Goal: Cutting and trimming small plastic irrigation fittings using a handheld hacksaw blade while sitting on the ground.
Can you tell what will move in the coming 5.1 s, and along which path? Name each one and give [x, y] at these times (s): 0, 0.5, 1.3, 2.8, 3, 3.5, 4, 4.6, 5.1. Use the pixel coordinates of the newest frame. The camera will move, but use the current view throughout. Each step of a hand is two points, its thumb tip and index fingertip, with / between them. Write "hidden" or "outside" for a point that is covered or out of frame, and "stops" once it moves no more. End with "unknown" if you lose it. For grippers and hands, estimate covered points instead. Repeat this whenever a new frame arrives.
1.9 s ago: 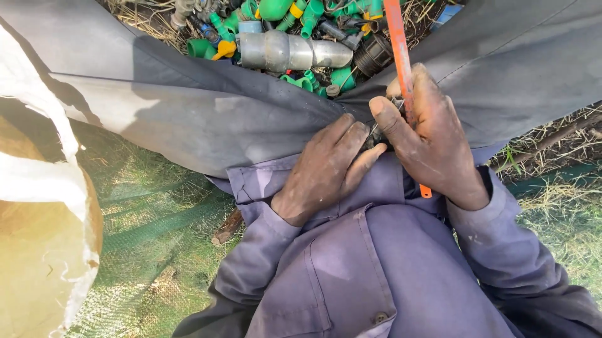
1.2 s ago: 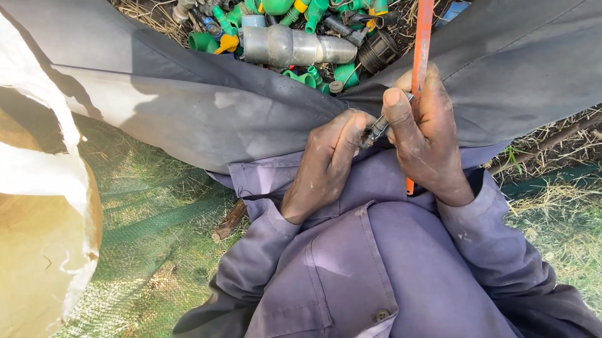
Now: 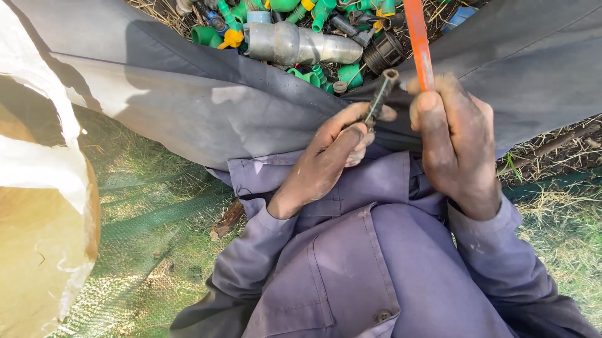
orange hacksaw blade: [423, 61] [352, 105] [343, 108] [386, 83] [424, 74] [420, 66] [413, 71] [436, 63] [421, 72]
dark plastic elbow fitting: [369, 122] [357, 121] [332, 119] [347, 110] [362, 127] [369, 134] [354, 134] [363, 119] [367, 130]
short black tube piece: [384, 91] [363, 87] [339, 80] [359, 81] [377, 102] [386, 113] [377, 122] [384, 115] [392, 110]
left hand: [363, 132]/[391, 117] [357, 132]/[368, 130] [338, 110]/[344, 124] [354, 113]/[358, 120] [369, 135]/[371, 142] [387, 141]/[375, 111] [362, 121]/[364, 133] [363, 116]/[379, 104] [363, 135]/[377, 118]
right hand: [423, 98]/[407, 90] [387, 144]/[388, 129] [368, 146]/[381, 142] [400, 137]/[403, 160] [388, 101]/[413, 106] [394, 88]/[401, 90] [385, 96]/[396, 103] [399, 96]/[408, 97] [396, 110]/[404, 92]

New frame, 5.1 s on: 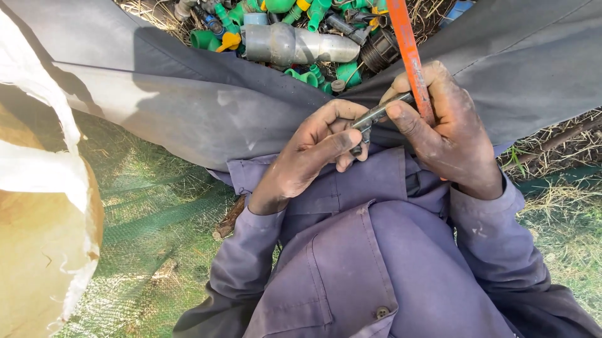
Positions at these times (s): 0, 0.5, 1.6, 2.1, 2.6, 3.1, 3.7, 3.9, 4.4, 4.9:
orange hacksaw blade: [414, 70] [384, 73] [347, 96] [341, 95] [351, 108] [373, 108] [355, 116] [355, 115] [357, 113] [350, 108]
dark plastic elbow fitting: [361, 130] [345, 116] [345, 115] [344, 114] [337, 111] stops
short black tube piece: [386, 109] [360, 87] [351, 71] [343, 71] [340, 64] [331, 67] [331, 64] [328, 63] [330, 63] [333, 66]
left hand: [356, 135]/[371, 117] [343, 109]/[358, 125] [339, 100]/[353, 116] [342, 103]/[339, 86] [327, 92]/[346, 119] [322, 92]/[336, 116] [326, 96]/[346, 96] [324, 94]/[341, 98] [329, 98]/[337, 94] [327, 98]/[344, 78]
right hand: [390, 109]/[397, 90] [393, 110]/[390, 118] [365, 127]/[375, 132] [361, 123]/[371, 126] [365, 138]/[376, 147] [392, 152]/[410, 169] [382, 153]/[399, 169] [379, 154]/[393, 155] [377, 148]/[388, 132] [366, 144]/[380, 139]

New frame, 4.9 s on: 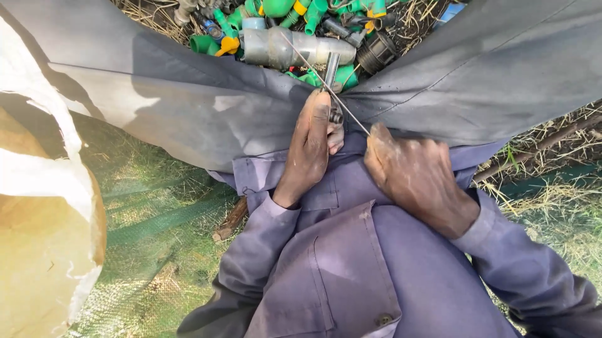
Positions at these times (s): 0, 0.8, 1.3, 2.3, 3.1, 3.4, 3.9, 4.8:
orange hacksaw blade: [348, 111] [337, 100] [342, 104] [331, 89] [345, 111] [336, 99] [335, 97] [334, 90]
dark plastic elbow fitting: [335, 111] [333, 112] [341, 116] [344, 122] [336, 112] [339, 117] [338, 120] [331, 103]
left hand: [326, 101]/[342, 82] [324, 102]/[332, 84] [331, 105]/[331, 90] [335, 111]/[347, 93] [327, 105]/[337, 87] [327, 108]/[331, 91] [337, 109]/[329, 102] [337, 108]/[328, 103]
right hand: [365, 146]/[379, 141] [359, 134]/[372, 144] [358, 136]/[368, 137] [353, 125]/[367, 137] [368, 144]/[375, 144] [365, 138]/[374, 135] [364, 141]/[373, 137] [357, 128]/[368, 132]

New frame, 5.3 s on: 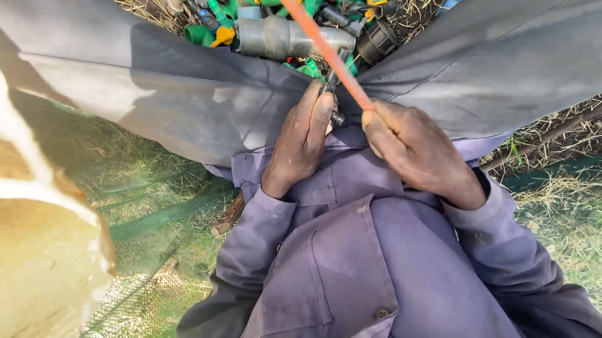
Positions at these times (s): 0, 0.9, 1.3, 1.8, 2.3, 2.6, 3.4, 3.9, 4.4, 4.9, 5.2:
orange hacksaw blade: [343, 75] [334, 96] [338, 95] [334, 77] [376, 51] [380, 37] [382, 38] [378, 41] [408, 29] [390, 46] [385, 47]
dark plastic elbow fitting: [336, 113] [331, 107] [335, 103] [346, 109] [346, 112] [335, 99] [337, 81] [336, 86] [310, 74] [330, 84] [334, 72]
short black tube piece: [336, 71] [325, 60] [327, 55] [346, 66] [364, 74] [352, 90] [360, 79] [360, 85] [346, 46] [331, 1] [331, 1]
left hand: [332, 99]/[334, 83] [328, 97]/[320, 76] [330, 97]/[317, 72] [344, 106]/[346, 95] [358, 131]/[364, 103] [347, 113]/[342, 85] [322, 87]/[349, 62] [309, 85]/[336, 60] [293, 75]/[315, 54] [351, 97]/[347, 55] [346, 92]/[338, 48]
right hand: [368, 120]/[373, 138] [355, 135]/[367, 136] [359, 130]/[370, 134] [364, 119]/[368, 119] [345, 79]/[366, 78] [361, 71]/[370, 78] [376, 61]/[375, 71] [376, 67]/[367, 68] [390, 36]/[387, 25] [354, 87]/[364, 73] [351, 91]/[364, 76]

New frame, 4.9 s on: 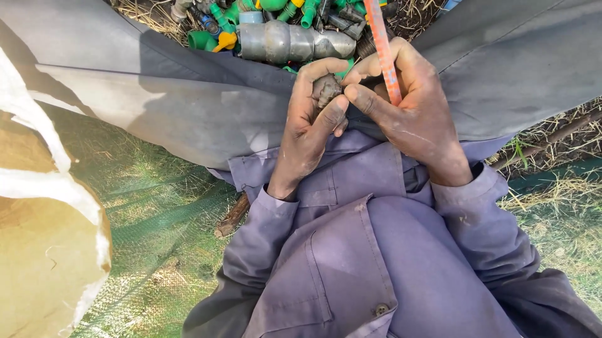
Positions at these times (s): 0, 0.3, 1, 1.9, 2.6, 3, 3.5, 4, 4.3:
orange hacksaw blade: [384, 52] [379, 53] [380, 56] [385, 54] [390, 46] [390, 39] [388, 33] [384, 25] [390, 29]
dark plastic elbow fitting: [325, 89] [329, 78] [324, 75] hidden hidden hidden hidden hidden hidden
dark elbow fitting with tube stubs: hidden hidden hidden hidden hidden hidden hidden [265, 4] [341, 52]
left hand: [346, 102]/[342, 61] [340, 97]/[333, 54] [321, 84]/[333, 64] [259, 98]/[249, 53] [72, 130]/[20, 83] [243, 22]/outside [233, 2]/outside [253, 13]/outside [318, 59]/[320, 38]
right hand: [348, 92]/[359, 79] [346, 96]/[359, 81] [345, 94]/[356, 80] [352, 81]/[363, 77] [360, 81]/[366, 78] [364, 82]/[375, 78] [365, 84]/[377, 81] [358, 85]/[372, 80] [353, 94]/[368, 67]

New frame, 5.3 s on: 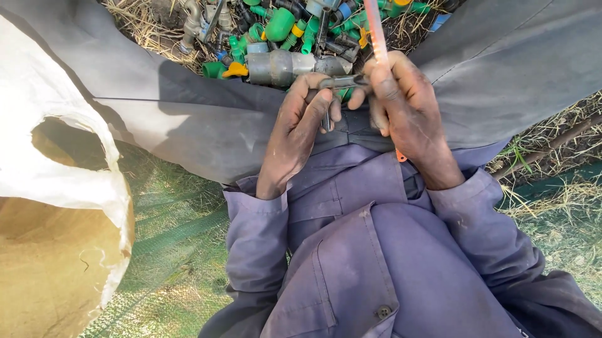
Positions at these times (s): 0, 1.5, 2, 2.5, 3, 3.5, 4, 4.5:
orange hacksaw blade: [379, 47] [313, 74] [319, 77] [319, 79] [322, 82] [325, 99] [330, 115] [318, 108]
dark elbow fitting with tube stubs: [334, 89] [315, 90] [311, 90] [314, 85] [324, 107] [332, 106] [327, 111] [321, 103]
left hand: [327, 95]/[337, 84] [301, 88]/[317, 83] [293, 88]/[310, 71] [317, 106]/[325, 64] [336, 115]/[341, 104] [342, 119]/[333, 120] [336, 124]/[328, 125] [325, 119]/[326, 124]
right hand: [381, 72]/[366, 73] [343, 116]/[360, 135] [344, 116]/[360, 133] [351, 123]/[363, 134] [354, 127]/[360, 133] [351, 132]/[371, 149] [355, 144]/[374, 157] [345, 142]/[358, 144]

